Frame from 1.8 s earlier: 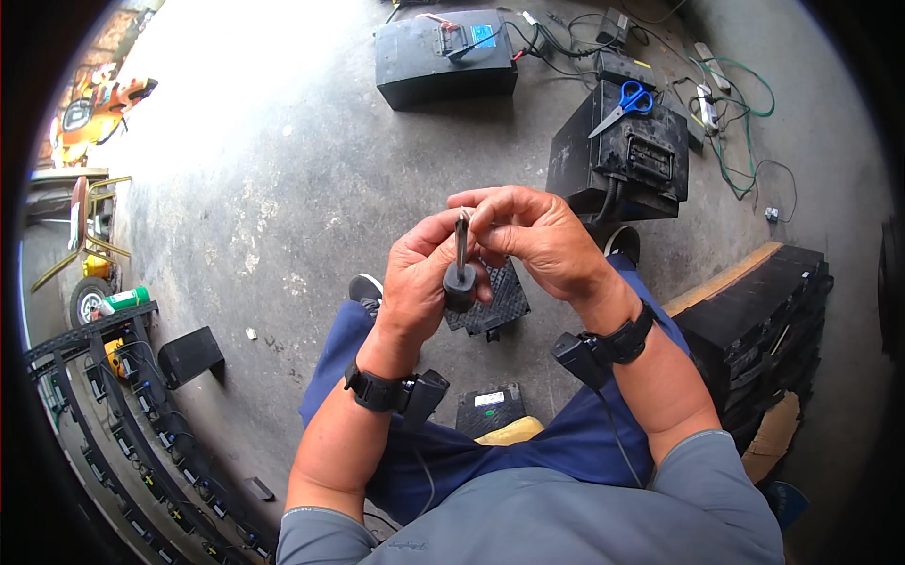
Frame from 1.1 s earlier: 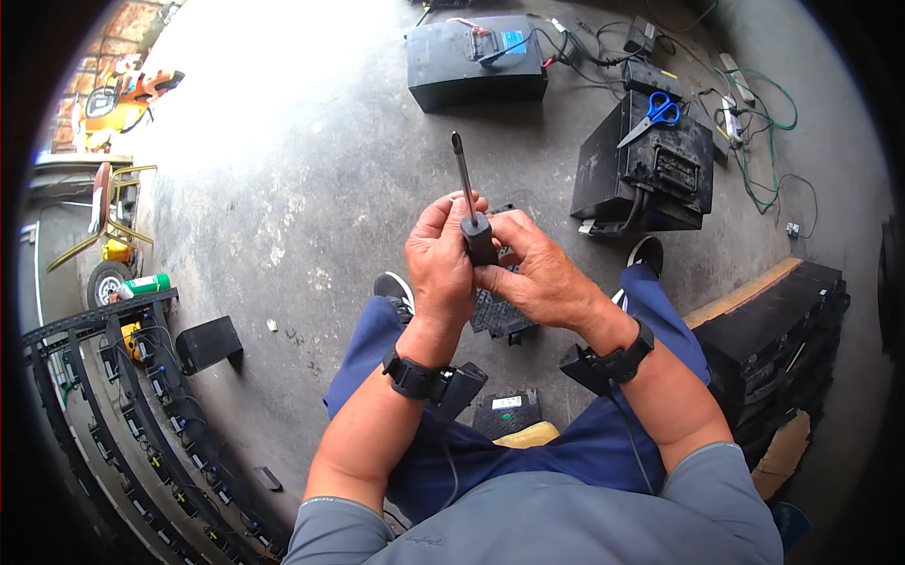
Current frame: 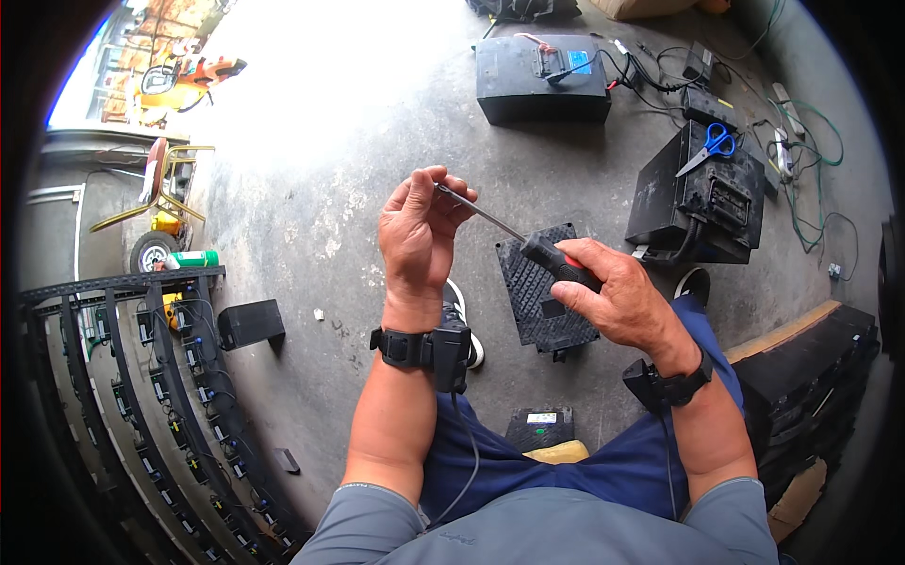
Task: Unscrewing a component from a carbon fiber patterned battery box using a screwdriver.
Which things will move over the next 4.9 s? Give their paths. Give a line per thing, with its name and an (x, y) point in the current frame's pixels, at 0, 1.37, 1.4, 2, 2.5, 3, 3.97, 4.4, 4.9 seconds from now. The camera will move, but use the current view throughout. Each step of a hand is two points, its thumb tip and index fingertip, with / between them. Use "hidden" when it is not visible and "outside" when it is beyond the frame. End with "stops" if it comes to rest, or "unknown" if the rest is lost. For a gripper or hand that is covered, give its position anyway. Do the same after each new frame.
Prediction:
black and red screwdriver: (532, 247) (531, 224) (531, 224) (525, 224) (545, 230) (530, 222) (513, 191) (513, 195) (507, 201)
left hand: (411, 177)/(439, 173) (414, 178)/(435, 171) (414, 178)/(434, 171) (416, 186)/(433, 181) (424, 190)/(441, 187) (403, 179)/(423, 171) (397, 145)/(421, 137) (396, 147)/(419, 143) (390, 157)/(415, 151)
right hand: (559, 292)/(557, 253) (578, 256)/(577, 225) (582, 251)/(579, 222) (593, 227)/(570, 225) (600, 253)/(592, 218) (587, 247)/(583, 216) (582, 234)/(586, 203) (573, 237)/(581, 203) (580, 213)/(564, 216)

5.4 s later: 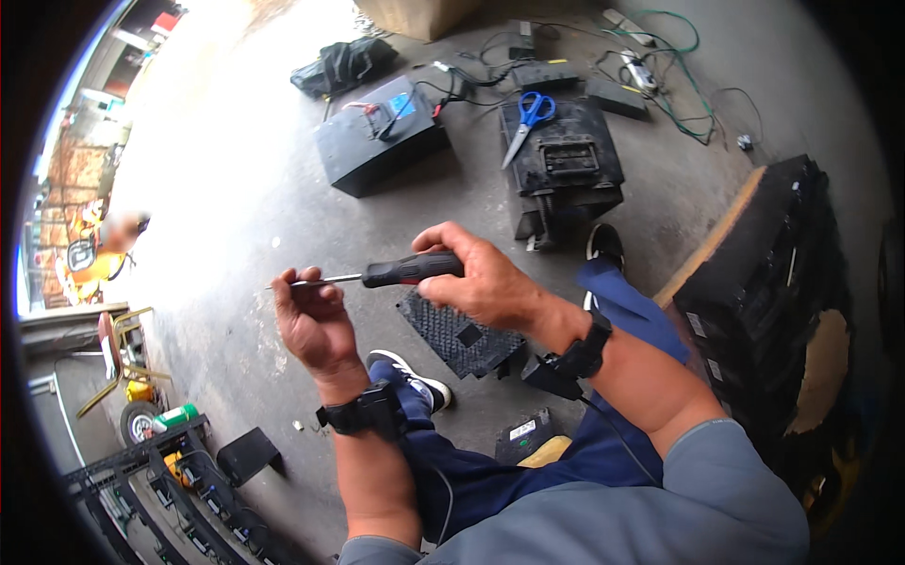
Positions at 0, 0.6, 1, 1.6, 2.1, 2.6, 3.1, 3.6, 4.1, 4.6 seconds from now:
black and red screwdriver: (371, 275) (370, 278) (373, 274) (377, 275) (383, 277) (387, 281) (389, 276) (388, 278) (380, 286) (377, 279)
left hand: (271, 285)/(287, 273) (267, 288)/(288, 277) (271, 287)/(292, 272) (279, 290)/(288, 273) (285, 288)/(296, 274) (291, 281)/(305, 271) (292, 276)/(308, 265) (291, 276)/(309, 267) (280, 286)/(295, 275) (279, 284)/(297, 272)
right hand: (415, 274)/(411, 247) (420, 261)/(418, 254) (423, 274)/(418, 254) (427, 264)/(422, 255) (436, 263)/(429, 254) (436, 274)/(425, 263) (436, 279)/(426, 257) (435, 263)/(426, 254) (428, 274)/(421, 268) (424, 278)/(420, 268)

